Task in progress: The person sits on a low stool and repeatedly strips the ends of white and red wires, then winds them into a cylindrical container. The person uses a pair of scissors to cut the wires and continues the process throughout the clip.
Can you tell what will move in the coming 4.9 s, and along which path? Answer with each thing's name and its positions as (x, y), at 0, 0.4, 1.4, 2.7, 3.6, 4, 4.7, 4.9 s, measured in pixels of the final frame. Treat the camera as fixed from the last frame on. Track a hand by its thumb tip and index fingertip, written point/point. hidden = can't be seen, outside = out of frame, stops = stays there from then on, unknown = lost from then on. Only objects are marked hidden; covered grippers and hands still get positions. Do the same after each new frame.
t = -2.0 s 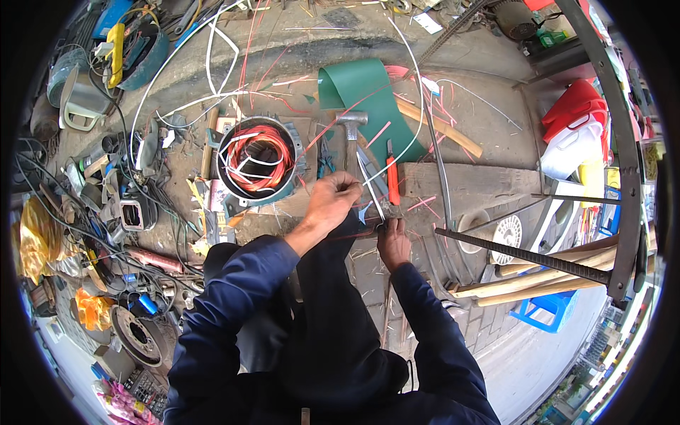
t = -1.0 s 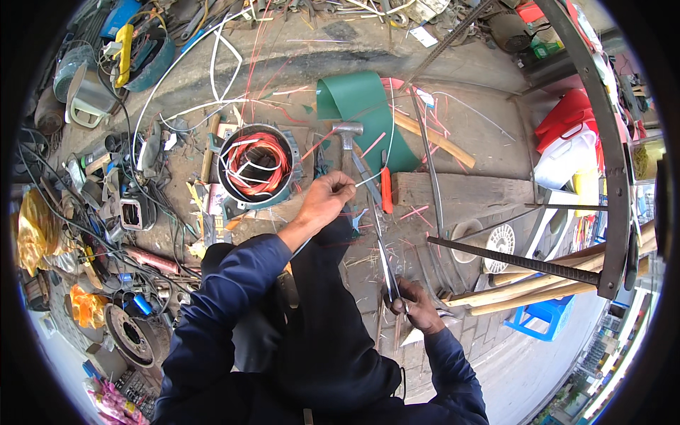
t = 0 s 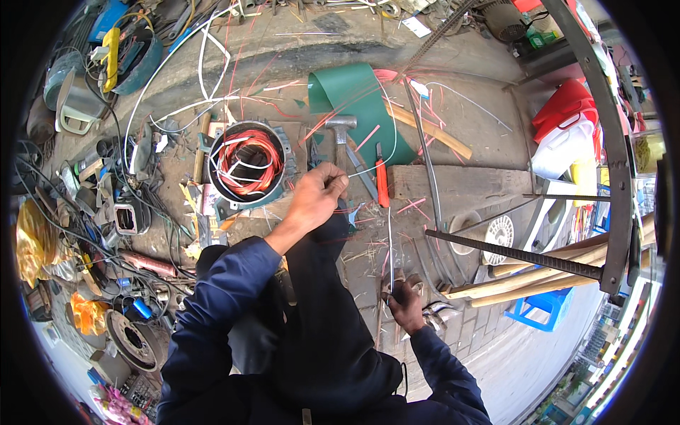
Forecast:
steel scissors: (391, 260) (371, 211) (353, 269) stops
white insulating sleeve: hidden (276, 204) hidden (629, 270) hidden hidden hidden hidden
thin red copper wire: hidden hidden (454, 303) (376, 206) (432, 200) (434, 177) stops
left hand: (345, 179)/(343, 183) (337, 228)/(344, 219) (408, 280)/(396, 266) (363, 223)/(399, 173) (413, 232)/(431, 174) (411, 212)/(417, 158) (422, 207)/(404, 181) (425, 203)/(409, 191)
right hand: (383, 295)/(394, 292) (377, 236)/(385, 229) (595, 359)/(570, 331) unknown

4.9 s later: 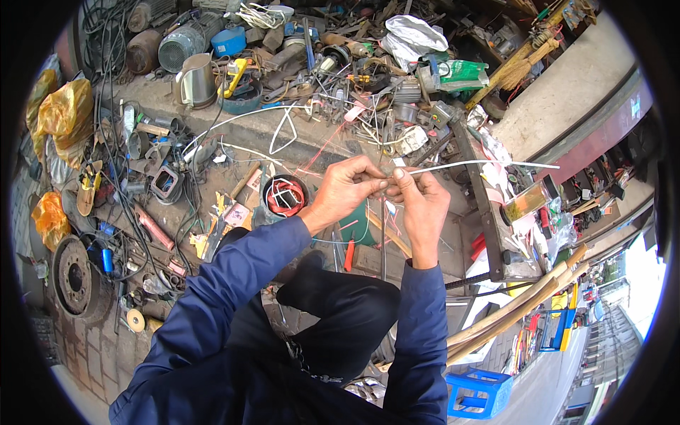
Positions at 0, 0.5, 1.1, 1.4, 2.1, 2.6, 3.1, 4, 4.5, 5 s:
white insulating sleeve: (473, 161) (469, 158) (461, 158) (454, 173) (428, 208) (403, 218) (380, 223) (335, 234) (341, 222) (336, 223)
thin red copper wire: (386, 177) (386, 182) (386, 186) (373, 200) (361, 214) (343, 219) (326, 219) hidden hidden hidden
left hand: (384, 184)/(381, 180) (386, 188)/(380, 185) (388, 193)/(383, 177) (369, 214)/(365, 207) (357, 222)/(356, 217) (340, 223)/(340, 218) (322, 221)/(328, 211) (377, 253)/(376, 246) (377, 241)/(381, 226) (380, 246)/(379, 238)
right hand: (398, 171)/(396, 170) (394, 174)/(393, 174) (391, 179)/(391, 182) (390, 188)/(391, 194) (366, 213)/(367, 211) (346, 218)/(346, 215) (331, 219)/(333, 214) (314, 213)/(315, 207) (308, 205)/(311, 199) (314, 202)/(316, 199)

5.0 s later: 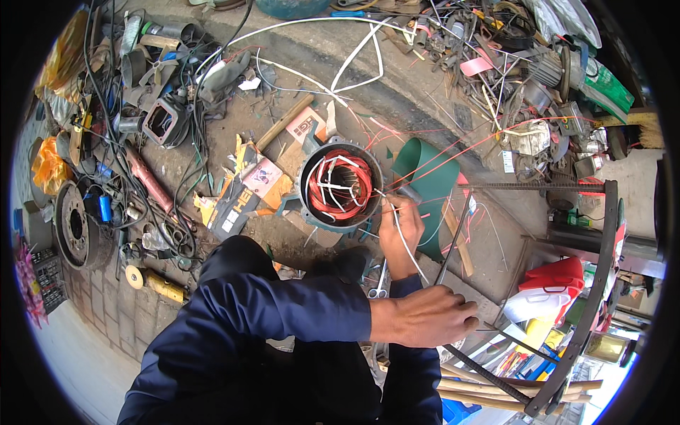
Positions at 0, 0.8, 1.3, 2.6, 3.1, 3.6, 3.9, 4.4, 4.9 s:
white insulating sleeve: (408, 250) (394, 251) (364, 237) (418, 208) (418, 204) (426, 205) (422, 207) (401, 211) (380, 195)
thin red copper wire: hidden hidden hidden (332, 241) (357, 235) (344, 233) (338, 230) (334, 220) (344, 214)
left hand: (452, 329)/(457, 319) (431, 354)/(443, 346) (362, 345)/(363, 339) (314, 251)/(317, 251) (314, 237)/(320, 243) (314, 237)/(309, 240) (310, 233)/(310, 237) (309, 227)/(316, 228) (311, 223)/(321, 228)
right hand: (384, 200)/(389, 197) (374, 222)/(383, 208) (366, 270)/(355, 268) (354, 237)/(351, 232) (411, 225)/(412, 220) (386, 229)/(389, 220) (373, 223)/(372, 215) (353, 208)/(353, 204) (378, 195)/(378, 193)

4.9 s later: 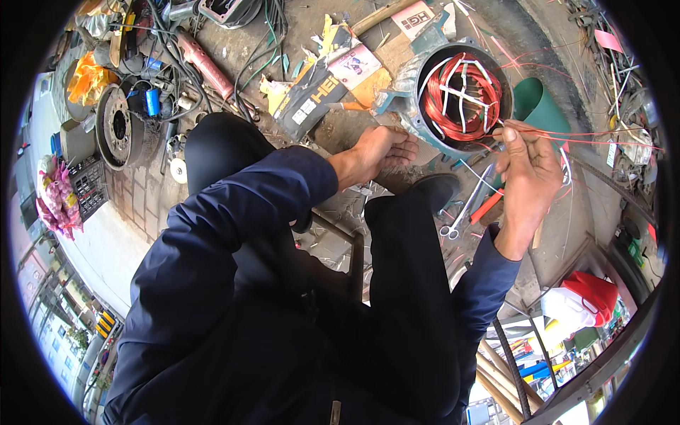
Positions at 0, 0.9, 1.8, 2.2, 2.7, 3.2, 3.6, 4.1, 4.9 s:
white insulating sleeve: (510, 130) (514, 157) (519, 187) (518, 185) (472, 174) (462, 148) (452, 139) (464, 141) (457, 137)
thin red copper wire: (452, 134) (430, 137) (422, 134) (417, 139) (393, 136) (380, 142) hidden hidden hidden
left hand: (404, 133)/(414, 142) (401, 137)/(408, 149) (402, 139)/(407, 136) (402, 142)/(395, 143) (377, 143)/(369, 141) (349, 155)/(345, 151) (333, 175)/(332, 170) (330, 176)/(329, 169) (326, 169)/(326, 165)
right hand: (508, 128)/(507, 125) (462, 131)/(467, 130) (447, 136)/(452, 139) (443, 138)/(451, 137) (481, 185)/(488, 173) (474, 158)/(475, 146) (467, 148)/(467, 138) (497, 165)/(506, 158) (468, 143)/(483, 137)

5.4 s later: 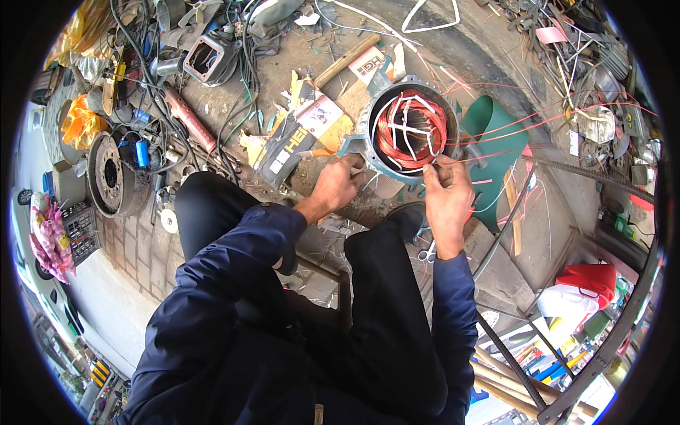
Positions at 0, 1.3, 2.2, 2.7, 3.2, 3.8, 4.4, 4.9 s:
white insulating sleeve: (487, 207) (487, 207) (487, 207) (487, 207) (487, 207) (487, 207) (480, 208) (462, 228)
thin red copper wire: hidden (528, 107) (533, 236) (466, 168) (390, 112) (530, 250) (400, 57) (361, 36)
left hand: (363, 179)/(356, 164) (358, 196)/(348, 189) (460, 193)/(467, 189) (538, 330)/(571, 337) (361, 98)/(381, 86) (396, 140)/(401, 134) (393, 116)/(398, 111) (369, 111)/(374, 107)
right hand: (427, 170)/(437, 162) (412, 179)/(431, 156) (598, 327)/(595, 315) (420, 226)/(424, 212) (387, 137)/(382, 140) unknown

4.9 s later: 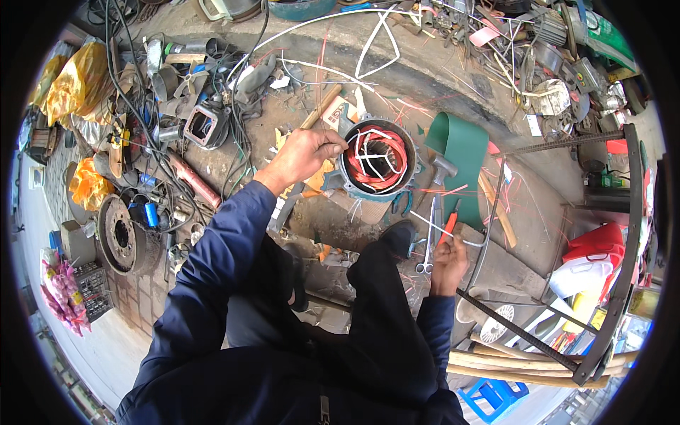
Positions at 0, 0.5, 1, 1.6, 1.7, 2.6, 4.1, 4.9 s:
white insulating sleeve: (446, 233) (412, 231) (400, 230) (398, 221) (396, 223) (416, 232) (397, 234) (485, 240)
thin red copper wire: (324, 90) (337, 99) (338, 116) (364, 182) (367, 184) (380, 202) (371, 195) (428, 247)
left hand: (340, 150)/(343, 146) (343, 156)/(345, 149) (343, 158)/(343, 153) (354, 187)/(362, 179) (353, 189)/(362, 181) (373, 201)/(383, 197) (376, 197)/(375, 193) (432, 251)/(432, 247)
right hand: (458, 236)/(456, 235) (374, 202)/(385, 199) (366, 198)/(375, 197) (361, 190)/(370, 187) (364, 192)/(372, 187) (394, 211)/(393, 209) (373, 221)/(370, 221) (439, 248)/(439, 251)

